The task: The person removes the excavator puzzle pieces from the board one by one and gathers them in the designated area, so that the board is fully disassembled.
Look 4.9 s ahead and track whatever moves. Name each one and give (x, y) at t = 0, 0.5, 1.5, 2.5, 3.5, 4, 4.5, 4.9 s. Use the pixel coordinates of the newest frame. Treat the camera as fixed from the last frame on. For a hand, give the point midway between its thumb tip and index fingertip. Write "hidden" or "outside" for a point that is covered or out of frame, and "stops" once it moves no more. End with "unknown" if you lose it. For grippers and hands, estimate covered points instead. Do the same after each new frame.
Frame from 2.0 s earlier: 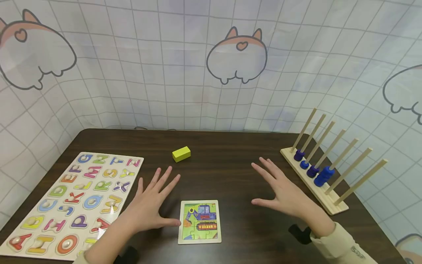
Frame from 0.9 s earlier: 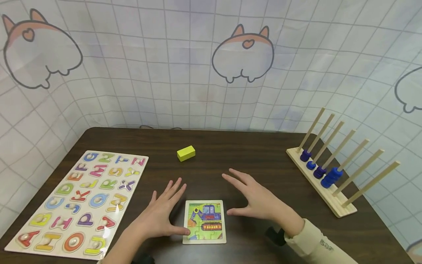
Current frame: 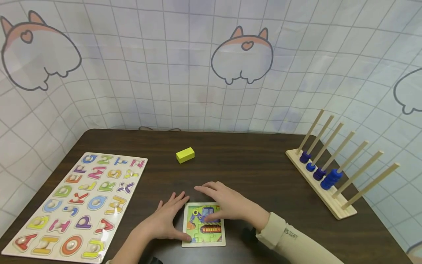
square wooden excavator puzzle board: (204, 224) (204, 224) (204, 219) (202, 211) stops
green corner puzzle piece with excavator arm: (194, 211) (194, 211) (194, 211) (194, 211) (192, 197) (193, 197) (199, 192) (211, 188)
left hand: (191, 212) (191, 214) (192, 210) (190, 203) stops
right hand: (199, 201) (195, 209) (192, 206) (192, 199) (192, 195) (192, 196) (198, 191) (210, 187)

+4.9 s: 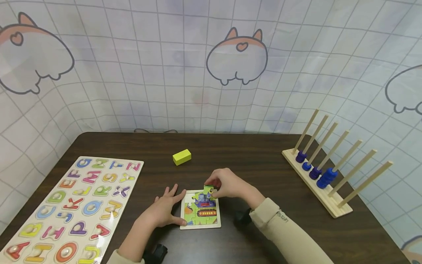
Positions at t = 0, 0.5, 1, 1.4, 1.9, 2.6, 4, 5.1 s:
green corner puzzle piece with excavator arm: (208, 191) (222, 190) (232, 188) (235, 188) (235, 188) hidden (235, 187) (235, 187)
right hand: (208, 188) (221, 187) (231, 185) (233, 185) (234, 184) (219, 184) (201, 194) (199, 195)

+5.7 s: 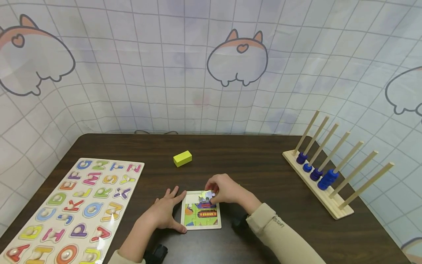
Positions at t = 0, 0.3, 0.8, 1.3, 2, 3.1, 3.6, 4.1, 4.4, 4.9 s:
green and blue puzzle piece with cab window: (207, 196) (213, 194) (229, 192) (244, 190) (254, 188) stops
right hand: (208, 194) (214, 192) (229, 190) (243, 188) (253, 187) (251, 186) (242, 186) (228, 189) (222, 191) (211, 195)

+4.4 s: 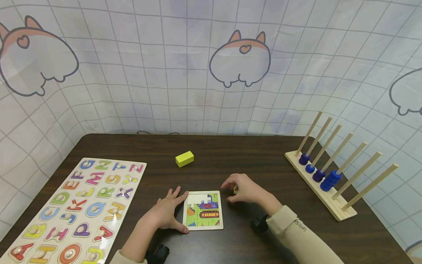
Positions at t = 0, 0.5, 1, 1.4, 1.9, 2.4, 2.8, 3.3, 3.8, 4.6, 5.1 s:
green and purple corner puzzle piece: (214, 199) (214, 199) (214, 199) (214, 198) (214, 198) (213, 198) (214, 199) (216, 197) (228, 195) (256, 191) (268, 190)
right hand: (224, 191) (213, 196) (209, 199) (210, 201) (210, 201) (210, 198) (210, 196) (214, 195) (225, 193) (253, 189) (265, 187)

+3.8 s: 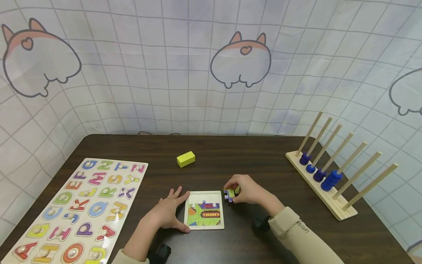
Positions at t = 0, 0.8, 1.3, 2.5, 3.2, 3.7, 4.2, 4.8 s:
green and purple corner puzzle piece: (229, 195) (257, 191) (269, 190) (272, 190) hidden hidden (272, 189) (272, 189)
right hand: (227, 192) (254, 188) (265, 187) (268, 186) (256, 186) (238, 190) (219, 197) (202, 203)

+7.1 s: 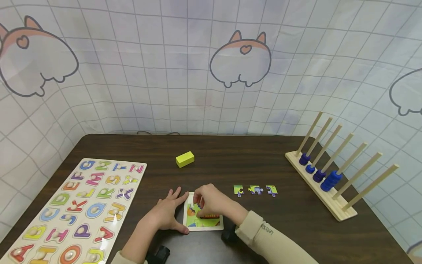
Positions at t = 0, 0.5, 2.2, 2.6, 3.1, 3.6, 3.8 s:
green and orange puzzle piece with bucket: (193, 210) (195, 208) (233, 204) (239, 206) stops
right hand: (196, 208) (196, 207) (234, 203) (240, 203) stops

